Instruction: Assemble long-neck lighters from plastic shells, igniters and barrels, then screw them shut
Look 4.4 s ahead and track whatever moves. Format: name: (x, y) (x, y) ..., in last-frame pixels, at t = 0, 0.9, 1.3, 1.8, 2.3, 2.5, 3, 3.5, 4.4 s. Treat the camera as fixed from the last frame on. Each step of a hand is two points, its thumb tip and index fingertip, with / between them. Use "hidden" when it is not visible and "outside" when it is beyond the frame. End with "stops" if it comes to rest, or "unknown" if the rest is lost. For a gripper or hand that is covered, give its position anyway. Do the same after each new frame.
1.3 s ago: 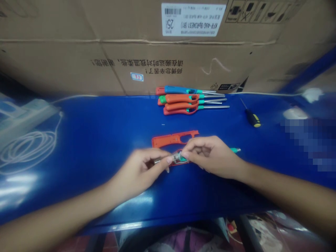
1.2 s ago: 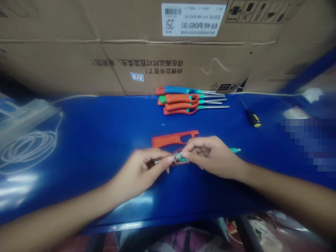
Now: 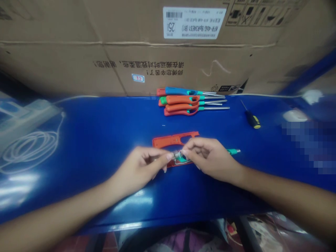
small igniter assembly with wire: (176, 155) (176, 157) (173, 158) (168, 165) (166, 165) (167, 165) (165, 166) (167, 165) (173, 160)
left hand: (176, 156)/(168, 171) (175, 159)/(174, 170) (172, 159)/(174, 166) (166, 166)/(164, 168) (160, 168)/(164, 167) (160, 169)/(166, 169) (160, 167)/(162, 169) (160, 167)/(164, 167) (163, 170)/(173, 164)
right hand: (182, 152)/(185, 158) (182, 156)/(184, 159) (180, 158)/(182, 160) (184, 156)/(182, 157) (187, 153)/(183, 155) (190, 155)/(183, 154) (186, 178)/(168, 166) (190, 167)/(174, 159) (198, 158)/(200, 159)

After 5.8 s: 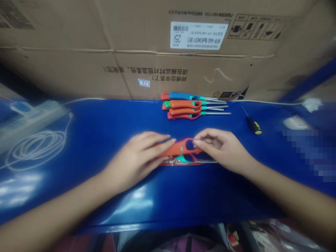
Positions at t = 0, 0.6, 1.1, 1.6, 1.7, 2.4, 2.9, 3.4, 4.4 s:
orange long-neck lighter body with barrel: (181, 161) (179, 163) (178, 162) (177, 162) (178, 162) (180, 150) (177, 159) (176, 166) (175, 150)
orange plastic shell half: (180, 148) (176, 156) (174, 159) (175, 159) (176, 159) (178, 149) (174, 159) (173, 166) (172, 150)
left hand: (163, 157)/(175, 143) (164, 165)/(168, 156) (160, 166)/(164, 159) (162, 167)/(166, 155) (163, 166)/(168, 154) (165, 158)/(166, 155) (171, 150)/(161, 171) (174, 176)/(180, 167) (166, 158)/(171, 151)
right hand: (193, 143)/(195, 144) (188, 164)/(183, 151) (184, 166)/(179, 153) (187, 165)/(180, 151) (188, 163)/(181, 151) (195, 151)/(195, 148) (187, 170)/(180, 153) (188, 170)/(180, 164) (196, 151)/(193, 138)

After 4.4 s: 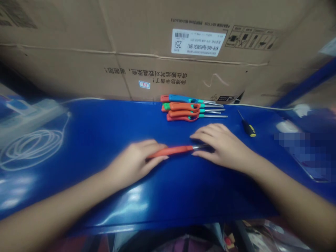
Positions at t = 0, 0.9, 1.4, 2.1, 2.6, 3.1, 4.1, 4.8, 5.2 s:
orange long-neck lighter body with barrel: (174, 150) (174, 155) (174, 153) (173, 153) (174, 158) (177, 160) (176, 153) (177, 155) (179, 153)
orange plastic shell half: (171, 150) (171, 155) (171, 154) (170, 153) (171, 158) (175, 160) (174, 153) (171, 154) (174, 153)
black and yellow screwdriver: (248, 128) (248, 128) (248, 128) (248, 128) (248, 128) (248, 128) (248, 128) (244, 122) (242, 118)
left hand: (165, 158)/(170, 151) (169, 161)/(173, 157) (171, 152)/(163, 170) (167, 163)/(171, 155) (165, 166)/(172, 158) (164, 168)/(171, 157) (168, 160)/(174, 147) (158, 158)/(164, 149) (161, 157)/(165, 148)
right hand: (194, 152)/(191, 139) (193, 153)/(188, 149) (197, 155)/(191, 152) (195, 155)/(189, 152) (194, 157)/(190, 156) (193, 159)/(192, 163) (193, 154)/(189, 149) (227, 121)/(233, 113) (237, 121)/(241, 123)

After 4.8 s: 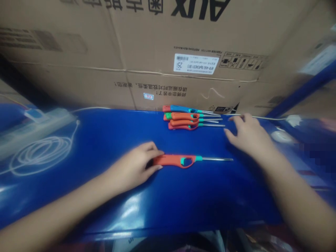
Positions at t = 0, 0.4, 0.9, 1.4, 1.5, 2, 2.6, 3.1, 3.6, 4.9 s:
orange long-neck lighter body with barrel: (178, 161) (180, 159) (182, 157) (183, 157) (183, 157) (193, 160) (192, 159) (192, 159) (192, 159) (187, 161)
orange plastic shell half: (174, 160) (176, 159) (177, 157) (178, 156) (179, 157) (189, 160) (188, 159) (188, 159) (188, 159) (186, 162)
black and yellow screwdriver: (240, 129) (238, 127) (208, 139) (203, 138) (206, 137) (218, 129) (212, 138) (210, 139) (210, 147) (206, 152)
left hand: (161, 164)/(167, 156) (164, 163)/(167, 154) (165, 161)/(170, 152) (164, 162)/(171, 151) (164, 163)/(171, 152) (176, 170)/(180, 157) (177, 172)/(179, 166) (175, 171)/(177, 171) (178, 178)/(180, 181) (177, 171)/(183, 158)
right hand: (225, 130)/(230, 122) (234, 129)/(238, 131) (208, 140)/(203, 138) (203, 141)/(197, 137) (206, 138)/(202, 135) (228, 112)/(216, 124) (221, 123)/(210, 133) (219, 124)/(210, 134) (219, 139)/(207, 140) (196, 162)/(205, 141)

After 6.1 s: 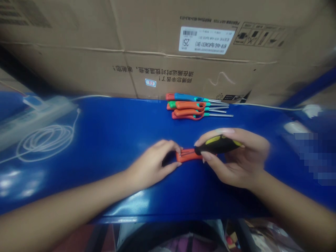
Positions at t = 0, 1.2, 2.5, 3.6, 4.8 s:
orange long-neck lighter body with barrel: (192, 155) (213, 153) stops
orange plastic shell half: (191, 155) (213, 153) stops
black and yellow screwdriver: (216, 144) (220, 128) (224, 136) (221, 133) (223, 133)
left hand: (180, 162)/(181, 155) (200, 164)/(205, 151) (198, 164)/(206, 154) (198, 164)/(204, 158) (200, 163)/(206, 159)
right hand: (203, 156)/(218, 132) (224, 126)/(206, 105) (224, 132)/(210, 117) (230, 131)/(212, 121) (215, 136)/(211, 124)

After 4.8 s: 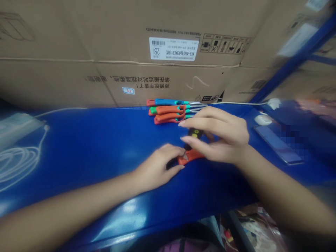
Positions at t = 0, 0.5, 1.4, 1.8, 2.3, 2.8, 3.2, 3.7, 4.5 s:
orange long-neck lighter body with barrel: (193, 155) (194, 155) (195, 153) (195, 153) (195, 155) (193, 158) (195, 160) (192, 154) (175, 145)
orange plastic shell half: (193, 155) (193, 155) (194, 153) (194, 153) (194, 155) (192, 158) (195, 159) (188, 155) (172, 144)
black and yellow screwdriver: (193, 135) (192, 139) (191, 135) (191, 140) (196, 137) (194, 140) (193, 141) (223, 102) hidden
left hand: (183, 166)/(189, 160) (183, 166)/(188, 162) (183, 166)/(187, 162) (183, 166)/(188, 161) (184, 166)/(189, 162) (183, 166)/(188, 160) (183, 166)/(187, 161) (172, 165)/(181, 152) (169, 148)/(167, 145)
right hand: (187, 139)/(181, 128) (191, 140)/(178, 126) (194, 131)/(179, 125) (192, 141)/(180, 134) (187, 145)/(182, 133) (187, 151)/(177, 132) (191, 148)/(179, 139) (216, 101)/(218, 91) (216, 120)/(218, 114)

